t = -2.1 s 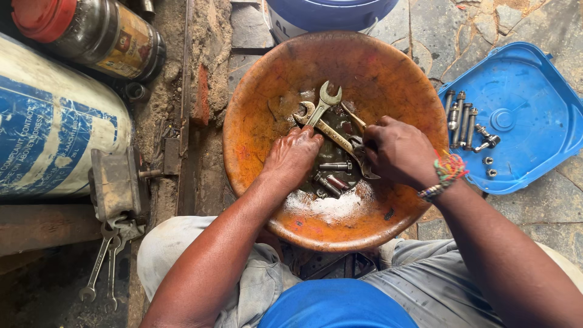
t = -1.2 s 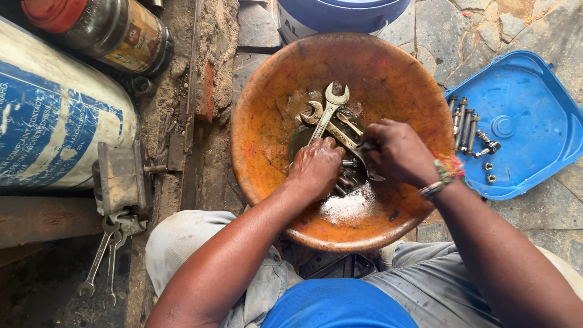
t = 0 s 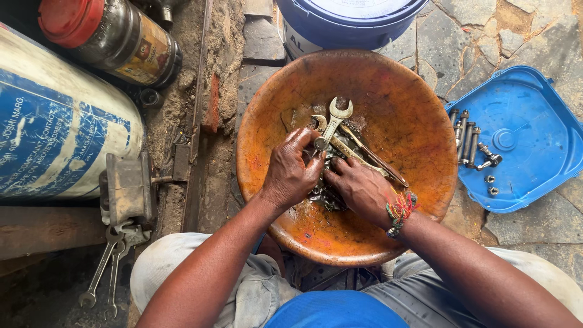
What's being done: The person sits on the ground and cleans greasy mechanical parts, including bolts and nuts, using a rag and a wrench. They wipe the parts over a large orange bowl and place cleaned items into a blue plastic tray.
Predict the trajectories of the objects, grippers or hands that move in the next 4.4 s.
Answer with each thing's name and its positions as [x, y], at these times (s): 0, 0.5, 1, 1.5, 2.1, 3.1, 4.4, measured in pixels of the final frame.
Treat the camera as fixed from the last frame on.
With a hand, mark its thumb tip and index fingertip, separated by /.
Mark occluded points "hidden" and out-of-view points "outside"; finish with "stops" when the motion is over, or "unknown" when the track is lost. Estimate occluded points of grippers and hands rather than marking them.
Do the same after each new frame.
dark steel bolt: [311, 153] hidden hidden hidden hidden [340, 142] hidden
small dark greasy rag: [359, 149] [348, 152] [344, 153] [348, 157] [353, 152] [356, 148] [362, 153]
left hand: [319, 150]/[319, 141] [329, 163]/[333, 150] [340, 171]/[331, 169] [336, 177]/[344, 174] [341, 171]/[342, 168] [343, 158]/[349, 158] [354, 171]/[361, 175]
right hand: [341, 188]/[328, 174] [350, 165]/[340, 140] [342, 157]/[335, 152] [351, 159]/[344, 155] [352, 156]/[346, 150] [360, 160]/[348, 133] [351, 159]/[352, 134]

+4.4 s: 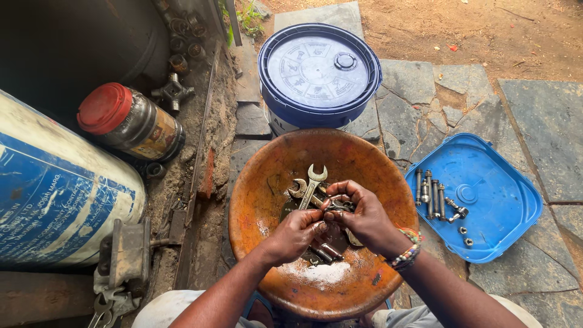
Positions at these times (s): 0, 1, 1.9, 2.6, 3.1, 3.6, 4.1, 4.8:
small dark greasy rag: [337, 207] [332, 208] [335, 206] [340, 206] [342, 209] [329, 214] [328, 221] [329, 215]
left hand: [331, 223]/[338, 226] [318, 223]/[314, 218] [332, 225]/[336, 211] [327, 218]/[333, 225] [331, 224]/[338, 233] [330, 238]/[321, 228] [317, 223]/[316, 214] [314, 215]/[315, 205]
right hand: [328, 213]/[327, 192] [326, 210]/[330, 190] [328, 213]/[325, 192] [338, 204]/[337, 182] [342, 210]/[329, 189] [327, 216]/[323, 196] [323, 233]/[311, 212] [331, 210]/[314, 203]

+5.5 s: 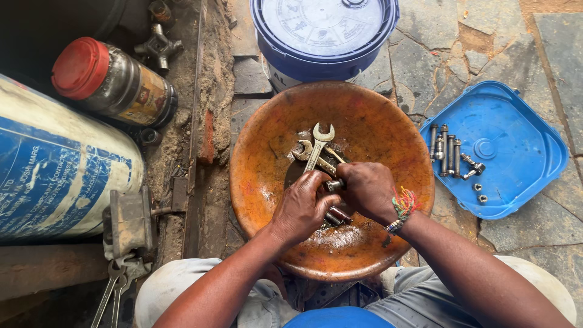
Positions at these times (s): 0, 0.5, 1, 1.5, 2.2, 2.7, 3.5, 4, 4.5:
dark steel bolt: [333, 185] [333, 178] [326, 178] [319, 178] [306, 162] [305, 169] [312, 183] [315, 182] [316, 178]
small dark greasy rag: [344, 186] [339, 180] [333, 179] [328, 178] [330, 198] stops
worn beige toothbrush: [339, 159] [339, 159] [339, 159] [339, 159] [339, 159] [349, 192] [333, 175] [351, 169] [344, 178]
left hand: [335, 198]/[325, 184] [330, 188]/[314, 184] [326, 181]/[327, 197] [317, 180]/[317, 181] [289, 170]/[296, 160] [306, 177]/[305, 155] [324, 187]/[323, 167] [314, 183]/[315, 162] [323, 188]/[320, 164]
right hand: [333, 188]/[344, 183] [336, 181]/[342, 177] [337, 182]/[340, 180] [338, 183]/[337, 167] [352, 171]/[350, 160] [358, 197]/[331, 186] [352, 181]/[344, 176] [360, 171]/[354, 169] [355, 182]/[350, 180]

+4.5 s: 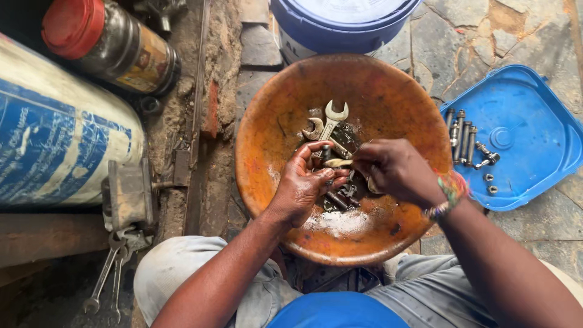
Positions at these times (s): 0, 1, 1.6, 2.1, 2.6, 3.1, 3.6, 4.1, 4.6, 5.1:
dark steel bolt: [326, 160] [323, 165] [318, 168] [310, 158] [322, 162] [319, 164] [320, 164] [320, 166] [315, 162] [315, 153]
worn beige toothbrush: [369, 163] [382, 149] [390, 154] [376, 160] [350, 159] [368, 147] [365, 177] [360, 162] [349, 151] [367, 170]
left hand: [333, 171]/[331, 145] [327, 169]/[331, 144] [319, 172]/[326, 147] [318, 163]/[317, 141] [320, 162]/[324, 146] [317, 163]/[322, 147] [324, 166]/[325, 146] [322, 164]/[325, 146] [312, 161]/[317, 140] [314, 154]/[315, 136]
right hand: [368, 167]/[363, 164] [370, 152]/[368, 154] [372, 158]/[373, 159] [363, 160]/[362, 159] [353, 158]/[350, 154] [364, 149]/[365, 149] [349, 183]/[343, 179] [354, 158]/[356, 159] [356, 153]/[353, 148] [352, 180]/[342, 168]

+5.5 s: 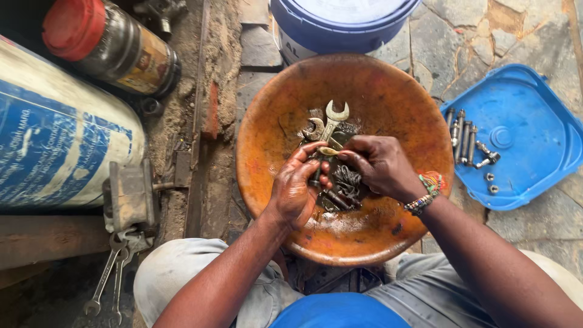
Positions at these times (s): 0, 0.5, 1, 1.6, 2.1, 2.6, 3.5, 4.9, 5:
dark steel bolt: [317, 168] [312, 163] [312, 163] [311, 154] [312, 156] [312, 162] [299, 158] [302, 172] [304, 168]
worn beige toothbrush: [363, 159] [364, 151] [364, 153] [368, 175] [372, 156] [354, 155] [366, 176] [364, 163] [349, 171]
left hand: [317, 161]/[325, 144] [307, 158]/[316, 141] [306, 154]/[320, 136] [313, 161]/[317, 134] [315, 159]/[318, 135] [306, 156]/[319, 141] [289, 141]/[301, 137] [292, 141]/[306, 149] [293, 146]/[306, 153]
right hand: [344, 156]/[346, 156] [350, 144]/[353, 147] [343, 149]/[348, 150] [344, 175]/[338, 168] [346, 156]/[353, 154] [339, 150]/[341, 152] [344, 179]/[335, 167] [341, 165]/[346, 163] [338, 176]/[339, 170]

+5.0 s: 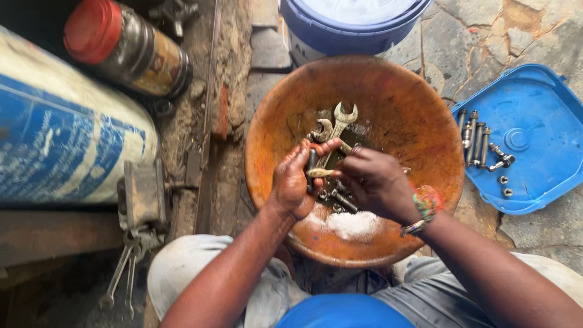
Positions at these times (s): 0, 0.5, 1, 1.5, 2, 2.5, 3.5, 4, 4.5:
worn beige toothbrush: [357, 172] [378, 177] [359, 163] [366, 166] [362, 168] [378, 175] [357, 168] [374, 178] [375, 165]
left hand: [301, 147]/[314, 154] [305, 145]/[315, 149] [301, 144]/[318, 148] [308, 148]/[322, 152] [314, 151]/[317, 154] [316, 150]/[316, 153] [311, 151]/[314, 152] [307, 147]/[308, 153] [301, 147]/[310, 152]
right hand: [345, 177]/[346, 172] [355, 178]/[354, 174] [344, 161]/[349, 161] [346, 163]/[352, 161] [347, 168]/[351, 164] [357, 179]/[344, 165] [344, 169]/[348, 165] [355, 179]/[347, 173] [352, 166]/[356, 166]

